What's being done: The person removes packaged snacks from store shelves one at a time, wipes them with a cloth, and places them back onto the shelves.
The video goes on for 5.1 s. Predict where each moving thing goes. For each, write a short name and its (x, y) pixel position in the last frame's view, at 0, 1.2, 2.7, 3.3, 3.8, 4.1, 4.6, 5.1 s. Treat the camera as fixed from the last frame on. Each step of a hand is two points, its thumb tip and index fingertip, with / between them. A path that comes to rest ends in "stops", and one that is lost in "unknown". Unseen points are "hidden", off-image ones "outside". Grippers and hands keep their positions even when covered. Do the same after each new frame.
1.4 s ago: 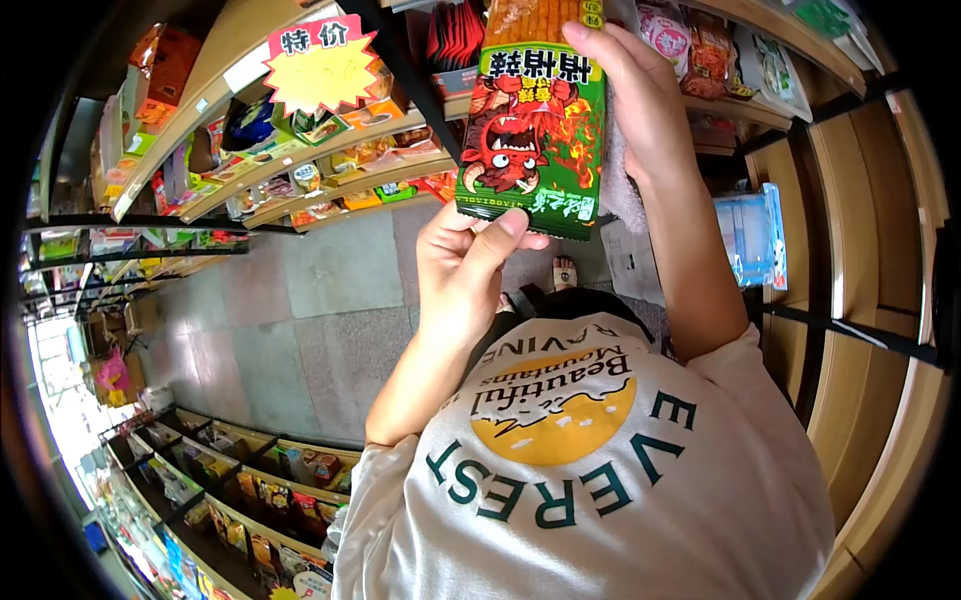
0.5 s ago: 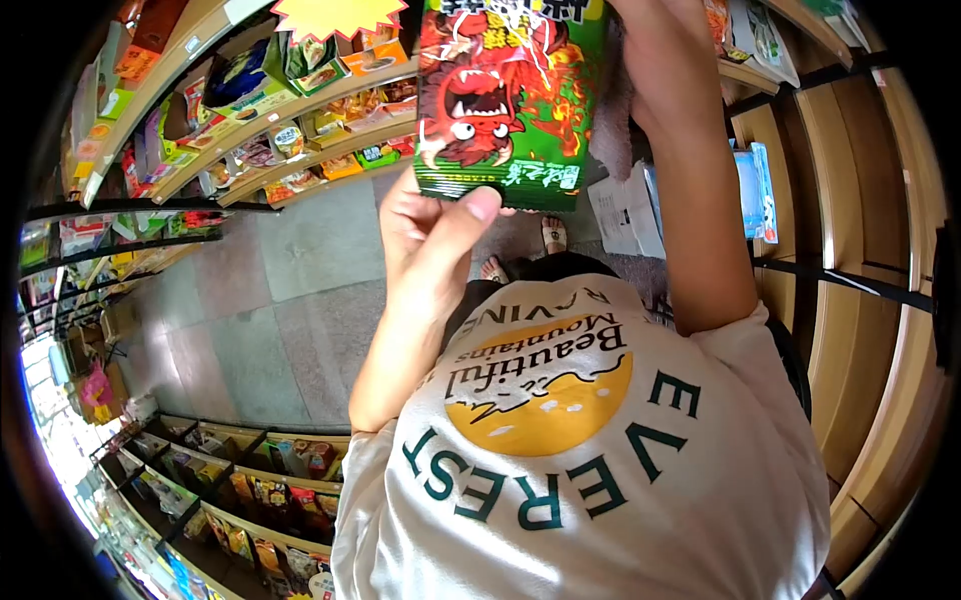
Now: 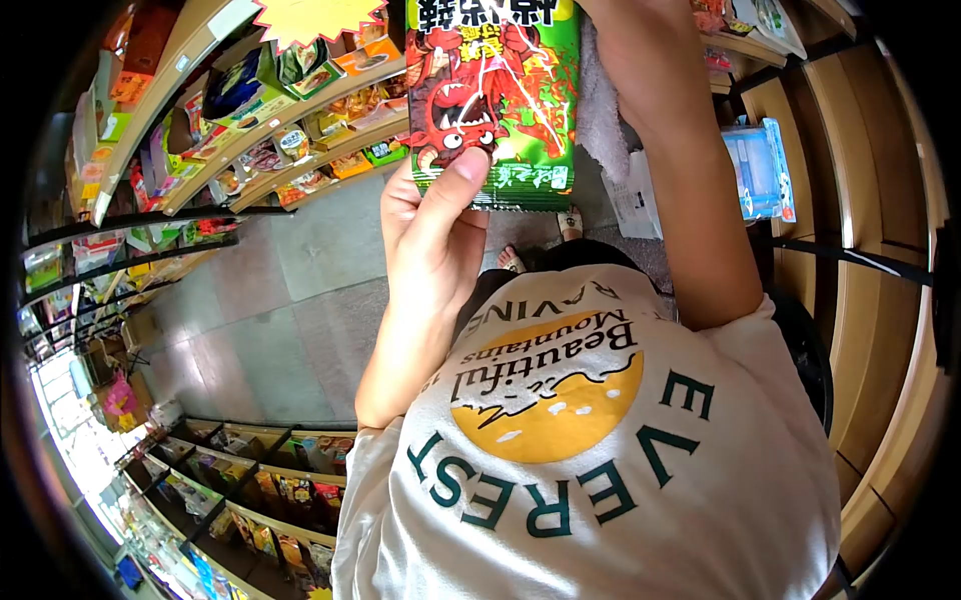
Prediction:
green spicy-strip snack packet: (493, 45) (564, 37) (612, 57) (616, 47) (608, 43) (608, 31) outside hidden
grey-lilac cleaning cloth: (601, 120) (682, 141) (706, 151) (717, 143) (712, 137) (708, 138) (710, 82) outside
left hand: (467, 161)/(468, 103) (542, 147)/(526, 97) (625, 178)/(577, 109) (616, 159)/(573, 97) (611, 154)/(567, 95) (611, 146)/(578, 102) (541, 18)/(546, 7) outside
right hand: outside outside (686, 14)/outside (690, 11)/outside (682, 4)/outside (659, 5)/(640, 1) outside (646, 4)/outside

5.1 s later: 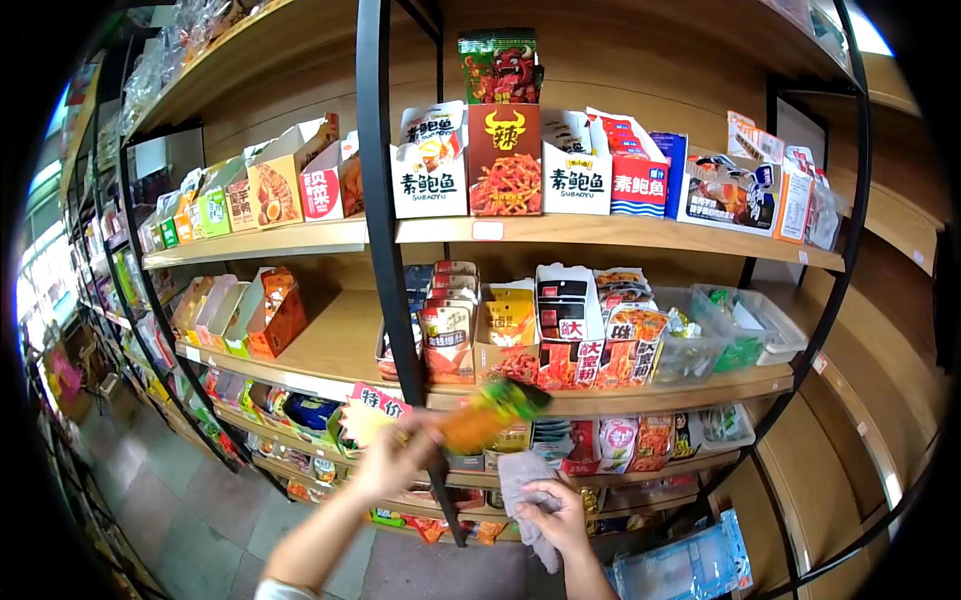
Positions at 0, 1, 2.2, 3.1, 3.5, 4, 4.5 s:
green spicy-strip snack packet: (483, 417) (497, 73) (482, 59) hidden hidden hidden hidden
grey-lilac cleaning cloth: (530, 495) (617, 445) (632, 457) (546, 495) (542, 506) (552, 495) (551, 502)
white and yellow snack pouch: (568, 135) (568, 135) (577, 126) (493, 461) (494, 476) (501, 478) (509, 476)
left hand: (437, 437)/(442, 427) (521, 41)/(517, 41) (563, 91)/(574, 83) (486, 417)/(487, 400) (486, 434)/(494, 414) (494, 434)/(501, 409) (510, 430)/(513, 410)
right hand: (517, 511)/(524, 497) (615, 455)/(615, 450) (634, 456)/(634, 451) (547, 483)/(545, 479) (532, 499)/(532, 496) (540, 509)/(541, 502) (540, 507)/(542, 501)

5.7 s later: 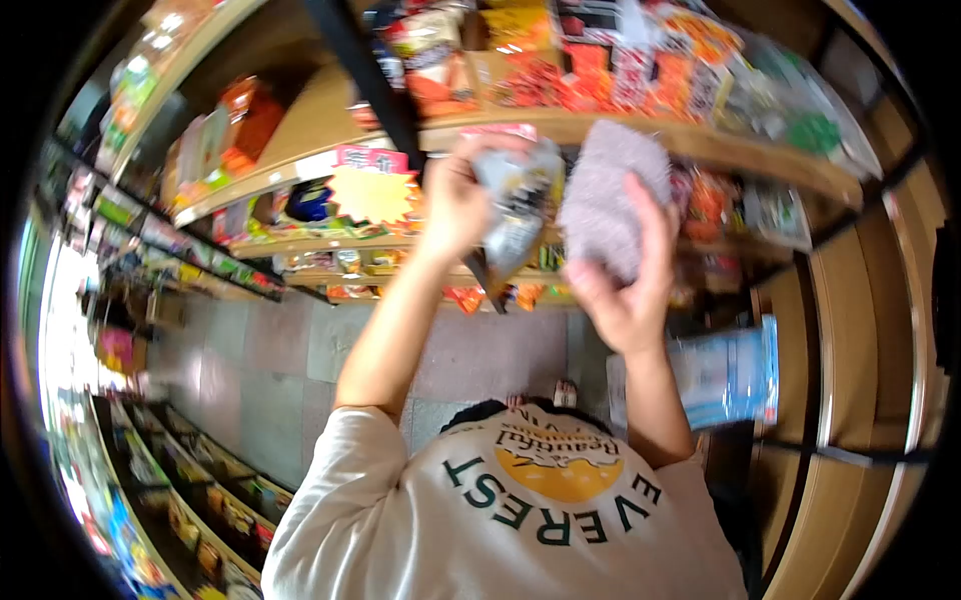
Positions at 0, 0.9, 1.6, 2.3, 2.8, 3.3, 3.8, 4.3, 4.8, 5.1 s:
grey-lilac cleaning cloth: (613, 198) (472, 313) (568, 302) (543, 202) (672, 203) (709, 153) (795, 239) (798, 244) (793, 244) (778, 231)
white and yellow snack pouch: (518, 202) (398, 203) (505, 225) (537, 156) (574, 196) (629, 185) hidden hidden hidden hidden
left hand: (520, 175)/(525, 156) (374, 192)/(369, 189) (456, 195)/(492, 194) (505, 166)/(554, 157) (530, 161)/(579, 157) (652, 176)/(653, 157) unknown
right hand: (570, 266)/(629, 186) (450, 277)/(448, 255) (522, 245)/(509, 213) (539, 247)/(534, 205) (652, 233)/(671, 192) (709, 159)/(722, 138) (818, 235)/(818, 219) (813, 244)/(815, 230) (807, 254)/(805, 239) (793, 245)/(788, 229)

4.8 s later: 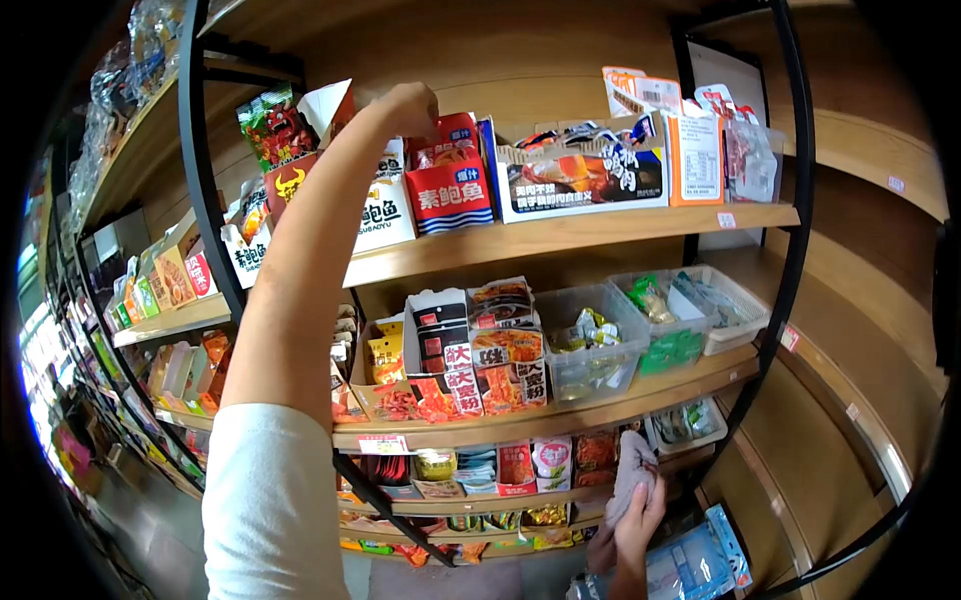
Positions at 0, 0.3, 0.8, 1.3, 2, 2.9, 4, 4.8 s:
grey-lilac cleaning cloth: (626, 483) (602, 481) (541, 481) (488, 524) (420, 556) (461, 566) (442, 566) (459, 565)
red snack pouch: (447, 145) (442, 137) (433, 341) (444, 495) (428, 513) (411, 510) (384, 506) (317, 501)
left hand: (436, 136)/(426, 126) (423, 107)/(419, 100) (388, 317)/(390, 315) (407, 487)/(415, 486) (394, 507)/(421, 506) (370, 498)/(401, 497) (342, 493)/(373, 490) (305, 506)/(308, 490)
right hand: (642, 485)/(644, 470) (617, 488)/(617, 473) (535, 496)/(571, 459) (489, 515)/(504, 495) (435, 575)/(416, 560) (469, 585)/(450, 567) (448, 579)/(428, 565) (450, 562)/(465, 547)

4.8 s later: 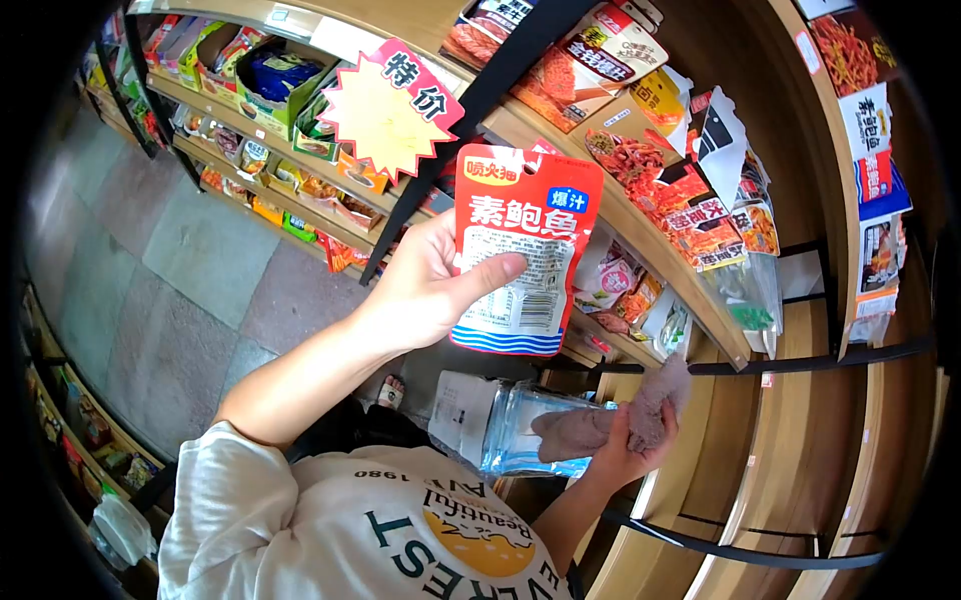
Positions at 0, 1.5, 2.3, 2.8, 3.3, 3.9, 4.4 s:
grey-lilac cleaning cloth: (638, 417) (668, 394) (699, 388) (714, 397) (700, 387) (605, 409) (497, 434)
red snack pouch: (520, 250) (828, 184) (891, 169) hidden hidden hidden hidden
red display box with blue waves: (874, 175) (874, 175) (874, 175) (875, 180) (932, 282) (269, 535) (107, 439)
left hand: (522, 267)/(531, 229) (848, 181)/(838, 123) (904, 170)/(897, 152) (869, 201)/(887, 177) unknown
right hand: (621, 405)/(662, 403) (649, 400)/(674, 393) (689, 396)/(699, 387) (703, 403)/(719, 397) (688, 397)/(706, 388) (592, 413)/(617, 400) (497, 422)/(527, 402)

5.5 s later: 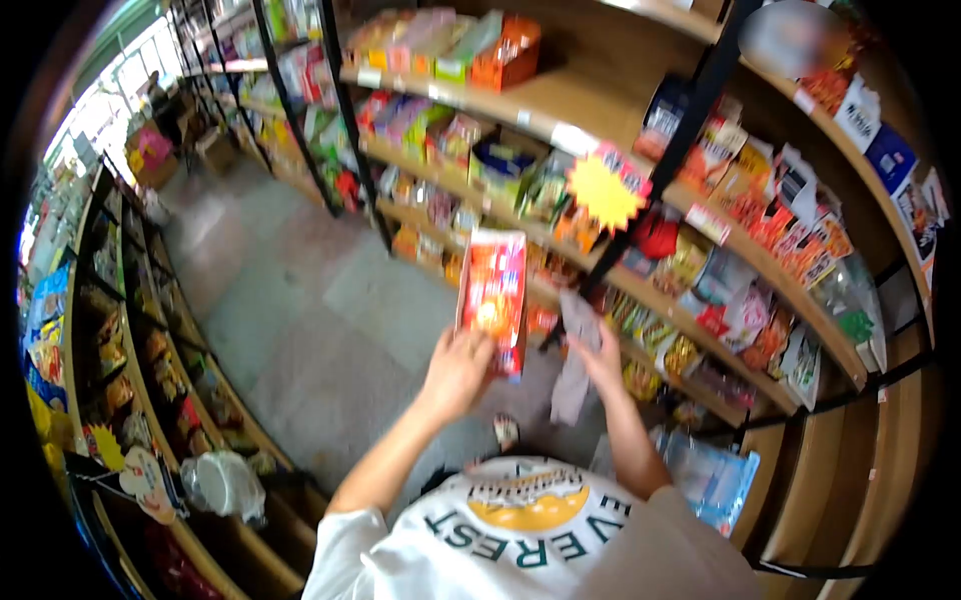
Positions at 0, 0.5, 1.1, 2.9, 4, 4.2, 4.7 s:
grey-lilac cleaning cloth: (577, 348) (594, 403) (606, 444) (630, 477) (618, 468) (613, 472) (604, 476)
red display box with blue waves: (493, 303) (399, 423) (379, 416) (410, 389) (392, 417) (387, 423) (338, 402)
left hand: (486, 372)/(492, 341) (424, 464)/(410, 449) (404, 463)/(393, 449) (426, 429)/(412, 406) (406, 454)/(393, 434) (405, 457)/(394, 443) (361, 440)/(347, 423)
right hand: (572, 337)/(582, 314) (616, 461)/(621, 463) (594, 442)/(610, 429) (626, 474)/(629, 476) (607, 475)/(623, 463) (602, 478)/(617, 465) (599, 478)/(614, 463)

